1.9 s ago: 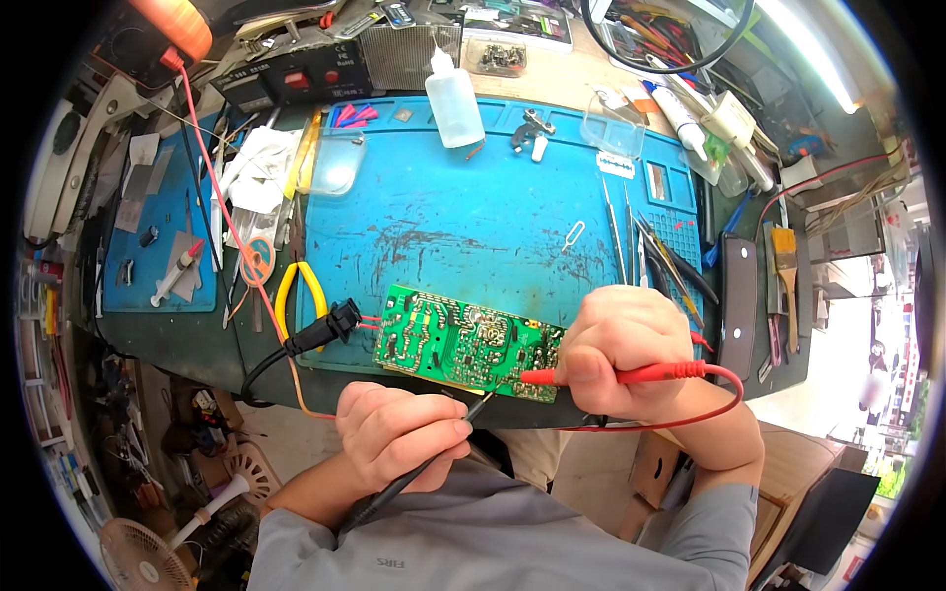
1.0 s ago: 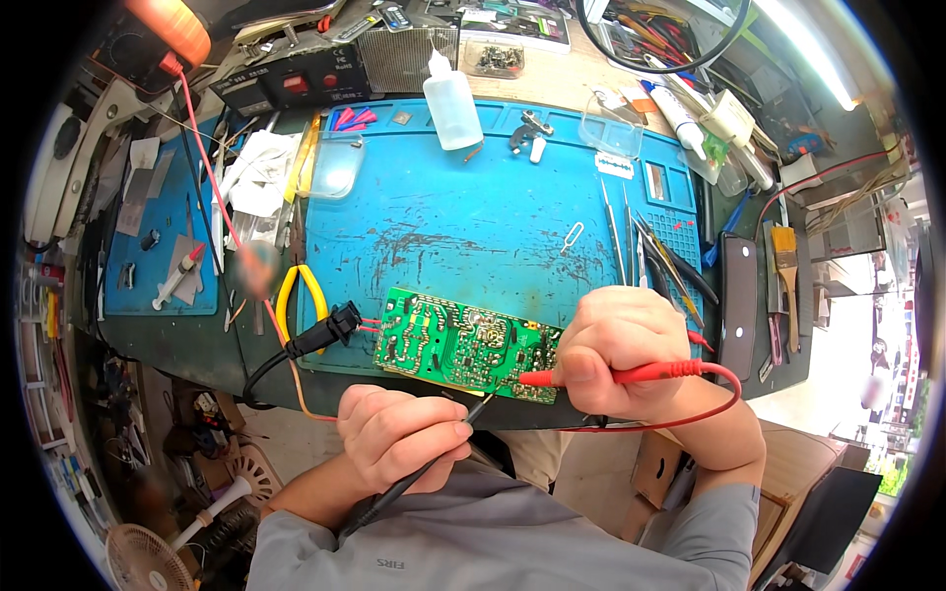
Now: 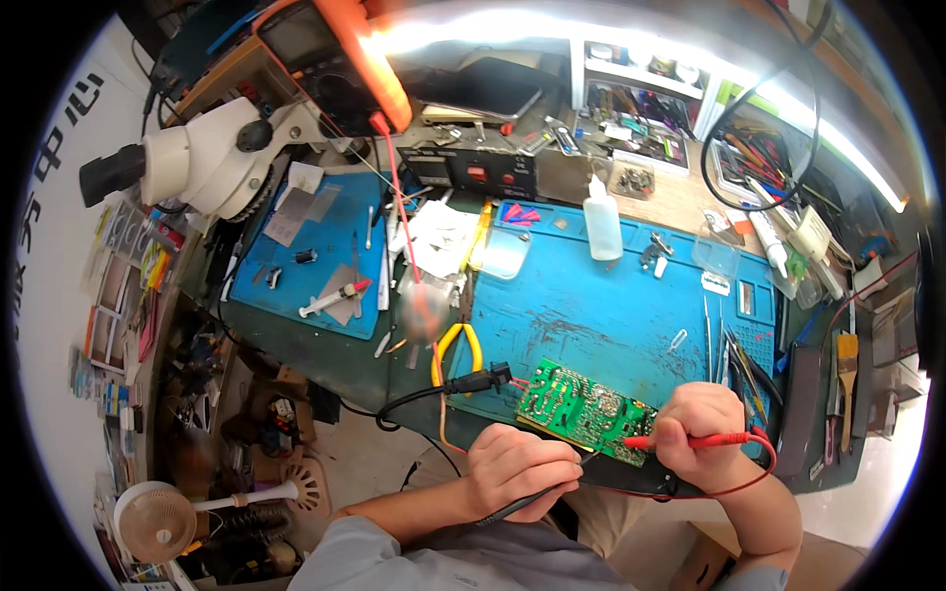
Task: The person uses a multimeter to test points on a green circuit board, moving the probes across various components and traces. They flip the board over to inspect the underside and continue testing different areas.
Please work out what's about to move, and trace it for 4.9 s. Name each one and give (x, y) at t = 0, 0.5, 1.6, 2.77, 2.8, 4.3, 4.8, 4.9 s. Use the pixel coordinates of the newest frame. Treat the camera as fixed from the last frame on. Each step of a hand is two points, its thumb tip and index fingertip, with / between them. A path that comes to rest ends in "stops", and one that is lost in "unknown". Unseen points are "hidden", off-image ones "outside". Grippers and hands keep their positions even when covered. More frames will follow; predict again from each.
red multimeter probe: (683, 442) (684, 447) (708, 439) (729, 411) stops
black multimeter probe: (535, 493) (531, 496) (521, 501) (519, 515) (520, 517) stops
left hand: (569, 472)/(576, 468) (564, 479)/(572, 472) (549, 497)/(548, 488) (555, 516)/(551, 497) (556, 516)/(552, 497) (565, 514)/(559, 498) stops
right hand: (652, 421)/(669, 437) (639, 425)/(663, 440) (672, 413)/(685, 433) (734, 371)/(710, 413) (735, 371)/(710, 413) (735, 371)/(713, 406) stops

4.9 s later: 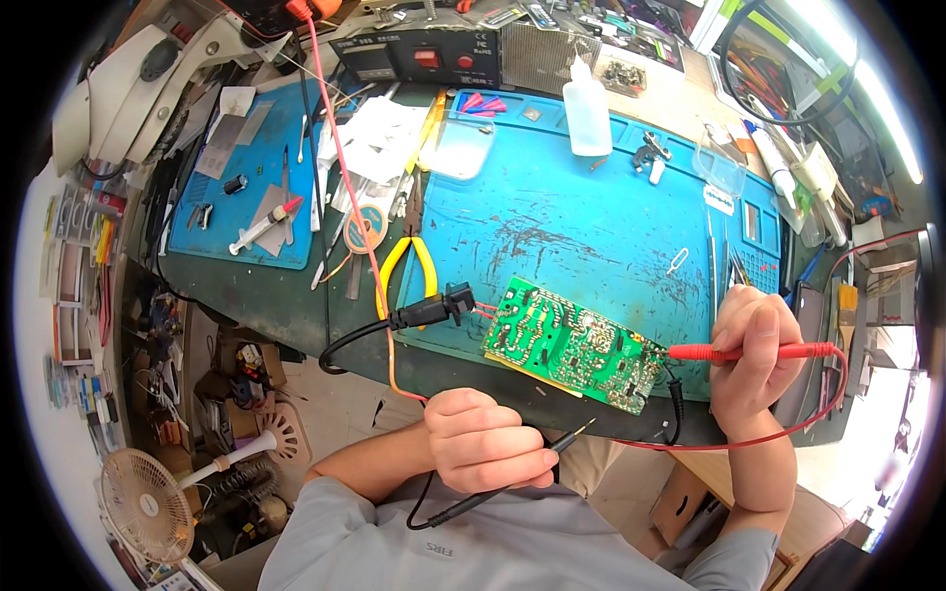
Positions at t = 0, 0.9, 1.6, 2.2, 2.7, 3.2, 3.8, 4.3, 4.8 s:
red multimeter probe: (746, 352) (752, 346) (678, 345) (608, 391) (600, 383) stops
black multimeter probe: (506, 480) (479, 502) (396, 424) (408, 429) (413, 427) (412, 428) (411, 428) (403, 430) (403, 430)
left hand: (553, 471)/(546, 454) (529, 501)/(522, 473) (460, 405)/(447, 383) (474, 402)/(455, 380) (476, 400)/(460, 378) unknown
right hand: (759, 308)/(726, 345) (780, 334)/(742, 335) (671, 435)/(688, 337) (576, 435)/(598, 383) (562, 422)/(582, 371) (559, 414)/(579, 365) (560, 412)/(582, 366) (558, 421)/(577, 372) (556, 422)/(577, 375)

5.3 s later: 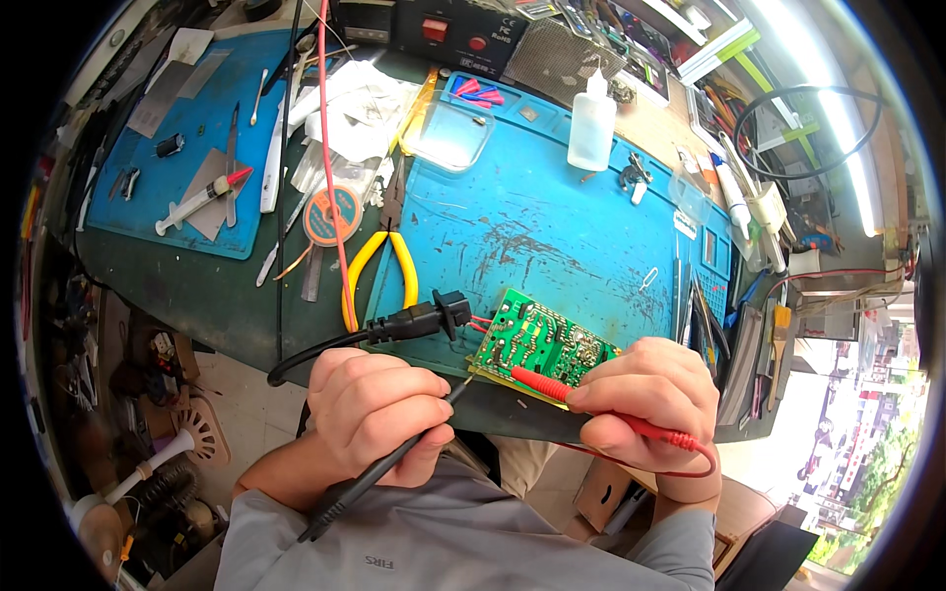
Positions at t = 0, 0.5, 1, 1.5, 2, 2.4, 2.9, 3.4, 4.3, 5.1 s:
red multimeter probe: (602, 408) (597, 404) (596, 402) (596, 406) (592, 408) (625, 413) (672, 392) (661, 395) (622, 419) (690, 373)
black multimeter probe: (387, 460) (399, 450) (406, 441) (405, 444) (385, 462) (383, 458) (377, 458) (377, 461) (388, 463) (164, 300)
left hand: (454, 422)/(442, 404) (456, 410)/(449, 401) (458, 405)/(451, 397) (459, 407)/(451, 398) (455, 413)/(446, 399) (447, 421)/(440, 404) (433, 437)/(417, 418) (425, 443)/(409, 421) (442, 438)/(432, 418) (172, 197)/(195, 171)
right hand: (558, 440)/(580, 395) (559, 425)/(577, 393) (562, 411)/(578, 393) (560, 415)/(576, 396) (555, 420)/(574, 396) (590, 444)/(606, 402) (665, 418)/(663, 386) (650, 417)/(646, 390) (595, 432)/(607, 409) (715, 369)/(685, 359)

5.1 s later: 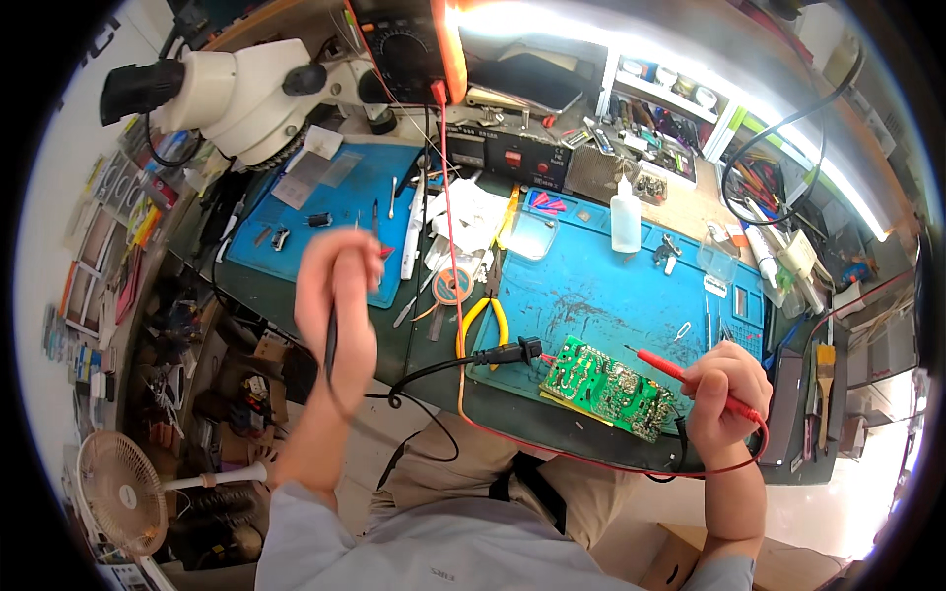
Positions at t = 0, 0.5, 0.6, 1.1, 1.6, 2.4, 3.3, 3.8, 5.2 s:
red multimeter probe: (695, 383) (712, 365) (712, 367) (707, 364) (707, 364) (691, 354) (639, 390) (637, 390) (633, 395)
black multimeter probe: (334, 313) (352, 133) (364, 110) (377, 79) (356, 66) (391, 228) (471, 426) (470, 430) (475, 436)
left hand: (350, 253)/(368, 242) (370, 89)/(382, 89) (392, 69)/(393, 84) (416, 60)/(396, 83) (402, 52)/(415, 81) (450, 200)/(474, 199) (521, 409)/(506, 397) (520, 412)/(508, 399) (528, 411)/(526, 402)
right hand: (708, 372)/(695, 376) (722, 339)/(710, 357) (720, 342)/(707, 360) (718, 344)/(703, 356) (716, 341)/(702, 356) (686, 343)/(679, 343) (614, 394)/(627, 382) stops

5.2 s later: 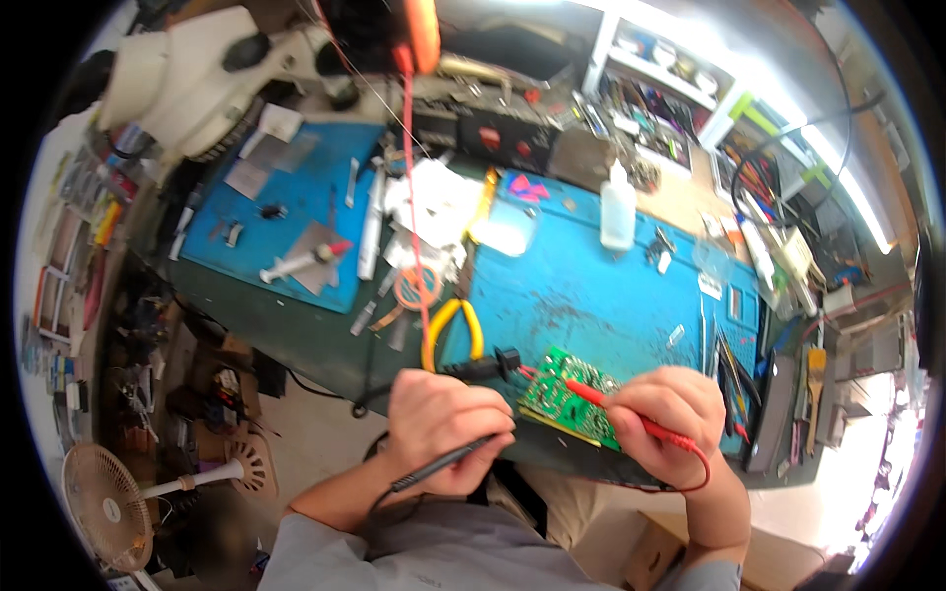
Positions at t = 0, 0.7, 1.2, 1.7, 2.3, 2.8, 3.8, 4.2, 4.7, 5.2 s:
black multimeter probe: (451, 458) (456, 449) (455, 449) (455, 449) (452, 450) (449, 453) (452, 444) stops

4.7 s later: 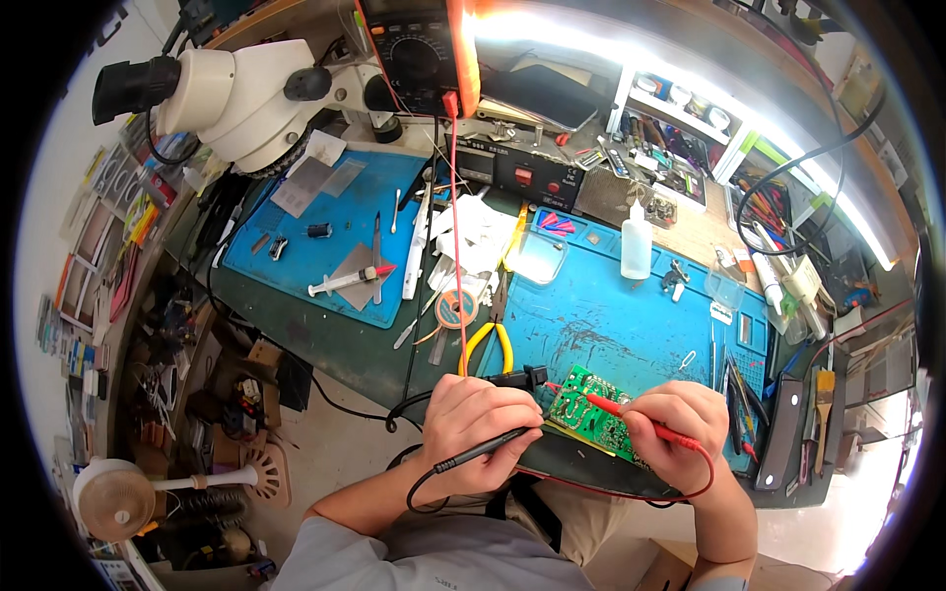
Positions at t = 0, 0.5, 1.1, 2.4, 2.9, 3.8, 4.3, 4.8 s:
red multimeter probe: (641, 421) (640, 422) (643, 425) (651, 418) (662, 415) (657, 421) (666, 416) (643, 425)
black multimeter probe: (488, 446) (483, 445) (481, 447) (464, 457) (465, 459) (468, 463) (482, 487) (493, 487)
left hand: (536, 427)/(533, 417) (534, 428)/(533, 420) (530, 429)/(524, 421) (515, 436)/(511, 430) (519, 432)/(515, 427) (523, 436)/(521, 427) (523, 465)/(519, 456) (527, 458)/(527, 450)
right hand: (624, 415)/(634, 413) (626, 416)/(635, 414) (623, 419)/(635, 414) (640, 426)/(652, 411) (677, 413)/(666, 409) (671, 419)/(666, 417) (682, 452)/(683, 422) (669, 438)/(658, 429)

